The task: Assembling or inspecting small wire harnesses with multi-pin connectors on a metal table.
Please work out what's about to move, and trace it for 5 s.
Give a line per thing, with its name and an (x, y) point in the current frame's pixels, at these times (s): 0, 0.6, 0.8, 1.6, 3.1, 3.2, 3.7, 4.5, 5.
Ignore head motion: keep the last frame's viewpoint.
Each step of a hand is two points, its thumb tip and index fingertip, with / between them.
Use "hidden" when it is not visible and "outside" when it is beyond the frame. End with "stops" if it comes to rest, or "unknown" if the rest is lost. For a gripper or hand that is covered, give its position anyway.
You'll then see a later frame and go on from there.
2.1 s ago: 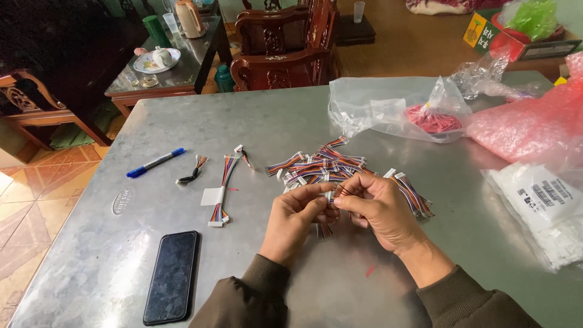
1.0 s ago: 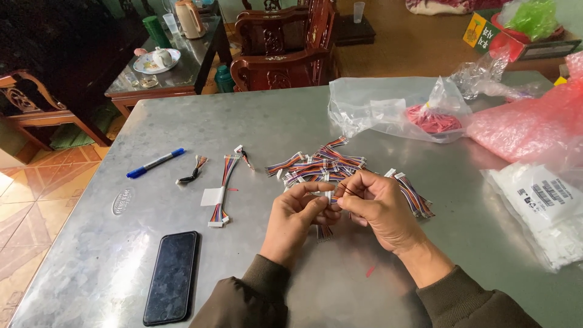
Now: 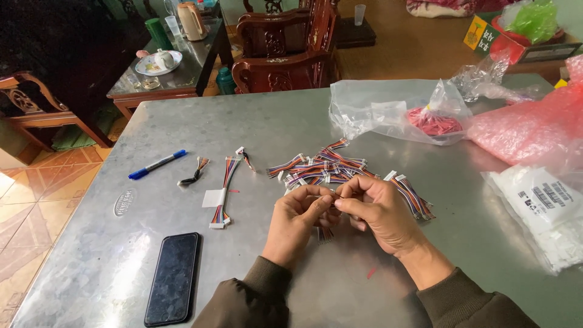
multicolored wire harness with white connectors: (340, 197) (340, 198) (339, 198) (340, 201) (424, 186) (425, 187) (429, 193) stops
multicolored wire harness with white connectors: hidden hidden hidden hidden (367, 212) (367, 212) (372, 202) (351, 199) (342, 189)
left hand: (331, 199)/(334, 194) (328, 201)/(335, 188) (328, 200)/(335, 187) (328, 201)/(335, 189) (302, 192)/(302, 183) (303, 193)/(307, 188) (309, 195)/(312, 191) (336, 209)/(336, 209) (329, 202)/(336, 208)
right hand: (332, 204)/(342, 204) (339, 204)/(347, 204) (338, 204)/(346, 204) (339, 196)/(344, 195) (408, 185)/(409, 185) (401, 181)/(414, 186) (379, 207)/(376, 202) (350, 192)/(356, 186) (339, 195)/(343, 200)

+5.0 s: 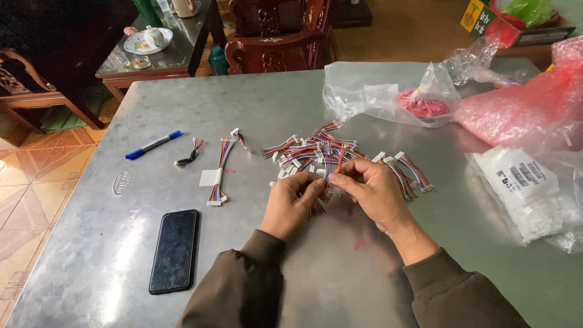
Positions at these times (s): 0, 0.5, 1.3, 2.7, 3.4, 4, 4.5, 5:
multicolored wire harness with white connectors: (335, 169) (355, 171) (352, 165) (339, 173) (337, 177) (336, 174) stops
small white connector housing: hidden hidden (327, 198) (323, 175) stops
left hand: (322, 180)/(328, 186) (325, 193)/(322, 195) (327, 204)/(328, 198) (314, 174)/(322, 168) (318, 178)/(322, 172) (315, 177)/(322, 171) (324, 180)/(327, 176) (321, 184)/(326, 168)
right hand: (331, 173)/(335, 179) (351, 165)/(356, 173) (344, 173)/(344, 171) (327, 180)/(331, 178) (324, 186)/(326, 182) (330, 181)/(328, 180) (331, 183)/(334, 180) (332, 185)/(336, 184)

